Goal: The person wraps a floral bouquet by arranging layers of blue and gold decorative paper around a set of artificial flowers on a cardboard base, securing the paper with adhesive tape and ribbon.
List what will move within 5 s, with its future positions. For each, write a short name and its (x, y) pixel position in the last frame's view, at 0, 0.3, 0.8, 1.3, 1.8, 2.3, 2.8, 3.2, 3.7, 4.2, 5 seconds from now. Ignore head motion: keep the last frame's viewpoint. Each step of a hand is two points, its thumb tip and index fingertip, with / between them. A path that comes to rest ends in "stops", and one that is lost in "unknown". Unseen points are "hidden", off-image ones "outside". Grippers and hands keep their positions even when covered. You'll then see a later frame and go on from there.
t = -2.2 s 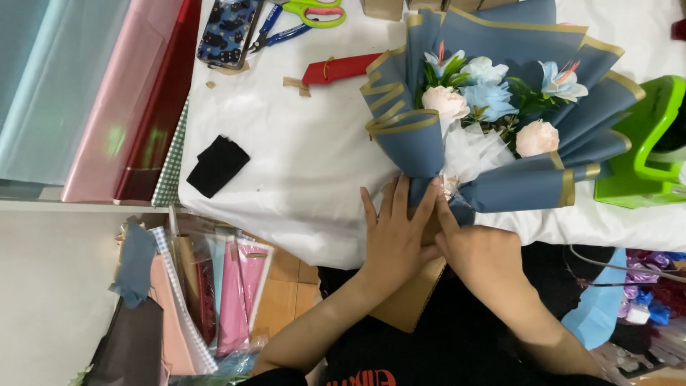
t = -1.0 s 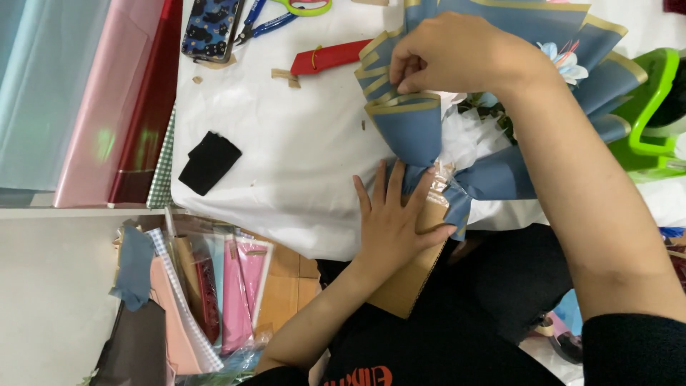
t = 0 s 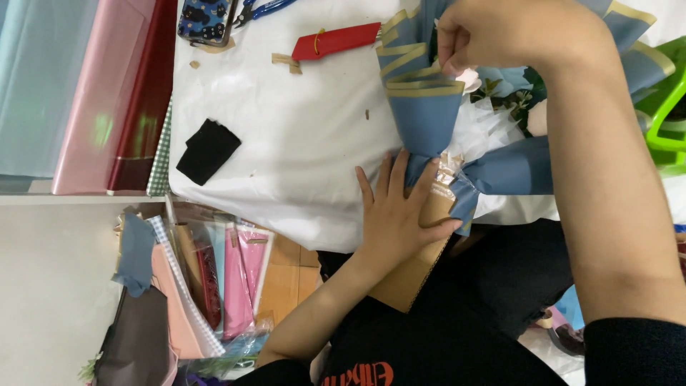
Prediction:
flower bouquet in blue and gold wrap on a cardboard base: (485, 102) (485, 102) (487, 126) (487, 176) (485, 205) (484, 203) (483, 203) (482, 205) (482, 193) (482, 198) (479, 203)
pleated blue paper piece with gold edge: (427, 120) (421, 117) (409, 165) (417, 210) (416, 219) (415, 217) (414, 218) (414, 198) (414, 202) (414, 213) (413, 217)
left hand: (462, 224)/(435, 161) (463, 223)/(436, 160) (469, 236)/(435, 190) (466, 264)/(444, 238) (461, 269)/(442, 251) (464, 271)/(440, 251) (463, 270)/(439, 254) (443, 246)/(432, 229) (435, 255)/(439, 238) (402, 249)/(433, 241) (393, 246)/(432, 246)
right hand: (460, 59)/(452, 67) (475, 72)/(512, 107) (431, 265)/(436, 218) (444, 280)/(449, 235) (459, 299)/(472, 275) (583, 253)/(594, 249) (607, 233)/(598, 240) (431, 292)/(432, 276) (444, 279)/(448, 264) (436, 264)/(442, 245) (431, 270)/(440, 250)

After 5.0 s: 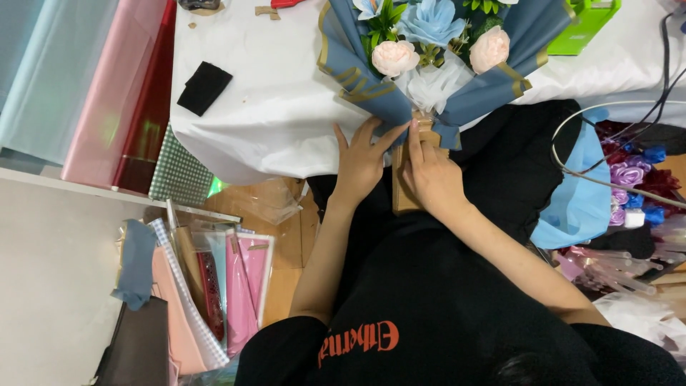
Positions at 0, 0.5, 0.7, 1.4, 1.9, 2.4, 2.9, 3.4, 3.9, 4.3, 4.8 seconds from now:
flower bouquet in blue and gold wrap on a cardboard base: (433, 59) (429, 59) (429, 58) (434, 61) (436, 45) (437, 39) (432, 58) (434, 58) (395, 70) (404, 47) (419, 48)
pleated blue paper piece with gold edge: (386, 103) (385, 103) (385, 103) (388, 105) (383, 108) (387, 108) (386, 109) (386, 109) (341, 99) (360, 98) (375, 94)
left hand: (375, 143)/(406, 123) (391, 151)/(410, 121) (393, 154)/(410, 122) (384, 150)/(415, 121) (391, 151)/(414, 124) (393, 152)/(413, 123) (387, 152)/(414, 121) (381, 155)/(417, 119) (370, 146)/(386, 117) (367, 145)/(392, 111) (378, 136)/(411, 108)
right hand: (412, 159)/(413, 121) (411, 167)/(413, 122) (410, 166)/(413, 125) (433, 175)/(429, 163) (369, 83)/(377, 79) (390, 83)/(400, 84) (535, 67)/(539, 67) (438, 178)/(446, 147) (411, 183)/(444, 164) (416, 177)/(437, 155) (429, 197)/(450, 189)

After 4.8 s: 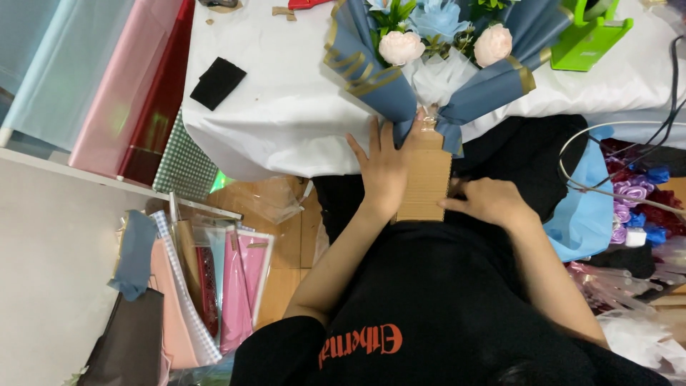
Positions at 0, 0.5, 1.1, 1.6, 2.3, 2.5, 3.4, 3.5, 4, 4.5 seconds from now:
pleated blue paper piece with gold edge: (388, 96) (389, 93) (398, 98) (400, 93) (406, 95) (407, 96) (415, 116) (406, 139) (416, 153) (405, 151)
left hand: (388, 138)/(423, 113) (403, 151)/(414, 124) (385, 150)/(420, 129) (390, 149)/(421, 125) (389, 146)/(423, 119) (388, 148)/(422, 122) (404, 165)/(367, 112) (417, 184)/(393, 124) (418, 178)/(415, 153) (421, 171)/(411, 159)
right hand: (434, 202)/(456, 196) (385, 108)/(411, 51) (405, 44)/(410, 47) (401, 53)/(402, 51) (434, 133)/(432, 123) (428, 126)/(431, 122) (427, 147)/(436, 140) (424, 172)/(428, 162) (428, 180)/(436, 178) (420, 183)/(424, 178)

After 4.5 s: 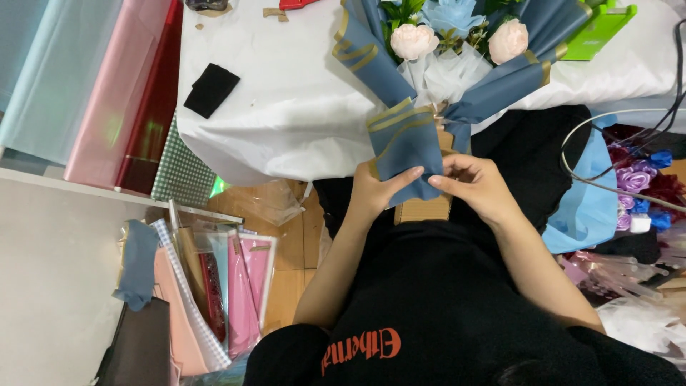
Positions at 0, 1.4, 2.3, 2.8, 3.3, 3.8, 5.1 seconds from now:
pleated blue paper piece with gold edge: (407, 150) (404, 152) (400, 146) (378, 144) (383, 146) (397, 153) (427, 160)
left hand: (425, 171)/(414, 158) (419, 168)/(416, 156) (423, 161)/(405, 146) (410, 155)/(394, 137) (410, 153)/(398, 144) (423, 162)/(398, 142) (444, 174)/(440, 159)
right hand: (424, 183)/(428, 177) (426, 161)/(428, 157) (422, 159)/(424, 156) (421, 167)/(417, 162) (416, 156)/(416, 147) (428, 155)/(426, 151) (455, 159)/(455, 159)

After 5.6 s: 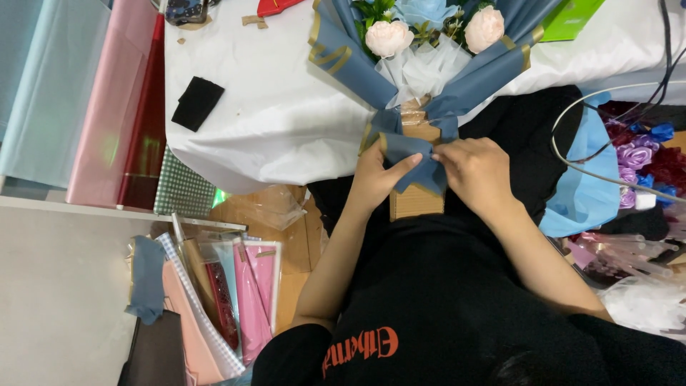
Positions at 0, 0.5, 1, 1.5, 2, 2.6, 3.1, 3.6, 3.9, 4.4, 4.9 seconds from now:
pleated blue paper piece with gold edge: (407, 154) (407, 155) (407, 154) (545, 152) (569, 69) (554, 78) (542, 80) (535, 93) (533, 94) (547, 89) (545, 88)
left hand: (420, 157)/(411, 150) (412, 153)/(406, 150) (413, 150)/(410, 145) (414, 129)/(413, 113) (435, 114)/(434, 107) (429, 110)/(432, 111) (430, 107)/(424, 111) (426, 104)/(414, 116) (425, 102)/(422, 102) (432, 112)/(428, 99) (451, 137)/(433, 101)
right hand: (441, 153)/(437, 155) (444, 153)/(436, 151) (446, 153)/(438, 152) (515, 140)/(523, 141) (566, 95)/(568, 100) (559, 103)/(560, 107) (562, 105)/(563, 105) (553, 116)/(554, 118) (551, 116)/(551, 119) (559, 113)/(559, 121) (559, 112)/(557, 119)

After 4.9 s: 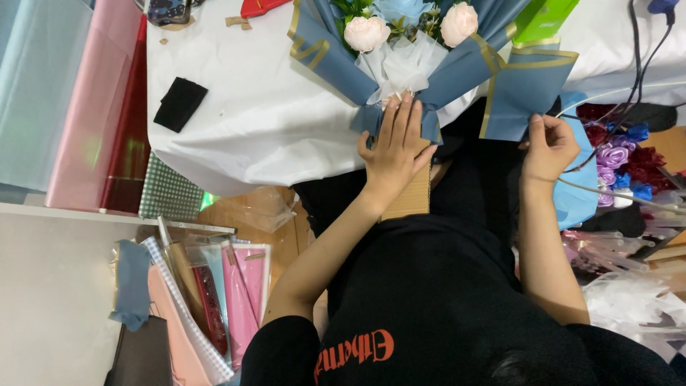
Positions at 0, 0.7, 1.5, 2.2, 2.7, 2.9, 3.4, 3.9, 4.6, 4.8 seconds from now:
pleated blue paper piece with gold edge: (525, 92) (527, 82) (465, 115) (407, 139) (393, 143) (392, 143) (389, 145) (388, 145) (381, 147) (378, 139)
left hand: (435, 140)/(416, 104) (422, 144)/(409, 89) (423, 199)/(406, 136) (420, 180)/(387, 129) (417, 178)/(388, 133) (416, 177)/(388, 132) (417, 176)/(392, 139) (416, 176)/(393, 141) (421, 166)/(390, 141) (419, 162)/(386, 131)
right hand: (538, 115)/(537, 122) (537, 108)/(540, 114) (491, 134)/(496, 138) (438, 153)/(442, 158) (424, 164)/(428, 162) (425, 164)/(428, 164) (424, 165)/(428, 164) (424, 165)/(427, 163) (418, 161)/(419, 156) (411, 153)/(412, 150)

